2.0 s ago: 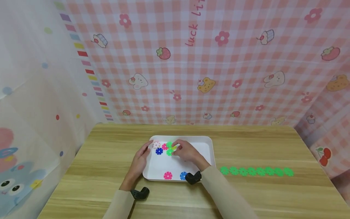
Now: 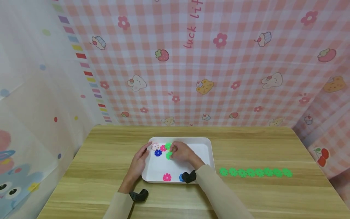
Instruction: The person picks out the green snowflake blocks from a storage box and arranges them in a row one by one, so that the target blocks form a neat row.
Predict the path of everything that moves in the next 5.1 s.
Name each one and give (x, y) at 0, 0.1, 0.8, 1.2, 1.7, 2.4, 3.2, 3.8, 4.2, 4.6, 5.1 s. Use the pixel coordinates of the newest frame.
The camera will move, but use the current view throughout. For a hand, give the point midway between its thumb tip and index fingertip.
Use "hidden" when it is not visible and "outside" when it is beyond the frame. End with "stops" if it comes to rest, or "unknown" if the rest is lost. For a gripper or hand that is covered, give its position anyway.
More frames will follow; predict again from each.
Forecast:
green snowflake block: (169, 155) (169, 155) (176, 153) (185, 150) (206, 150) (248, 150) (287, 160) (296, 168) (297, 170) stops
right hand: (170, 153) (170, 153) (176, 150) (185, 147) (205, 146) (245, 146) (281, 156) (293, 163) (295, 165) stops

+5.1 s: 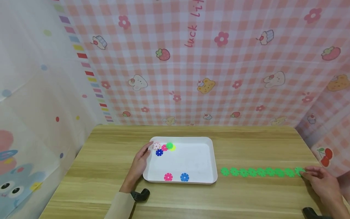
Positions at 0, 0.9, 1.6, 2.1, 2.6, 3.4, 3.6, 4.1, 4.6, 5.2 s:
right hand: (298, 167) (281, 157) (228, 135) (195, 135) (174, 141) (168, 147) (168, 148) (169, 148) (170, 149) (172, 148)

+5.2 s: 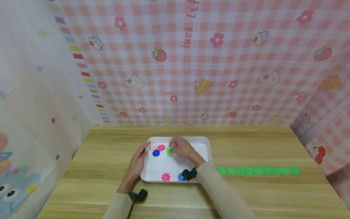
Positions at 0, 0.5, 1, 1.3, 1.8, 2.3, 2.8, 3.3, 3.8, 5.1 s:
green snowflake block: (170, 150) (178, 146) (194, 142) (208, 141) (240, 143) (272, 150) (296, 159) (306, 167) (305, 169) (303, 171)
right hand: (169, 148) (177, 144) (192, 139) (206, 139) (236, 139) (266, 146) (289, 155) (301, 161) (301, 163) (303, 166)

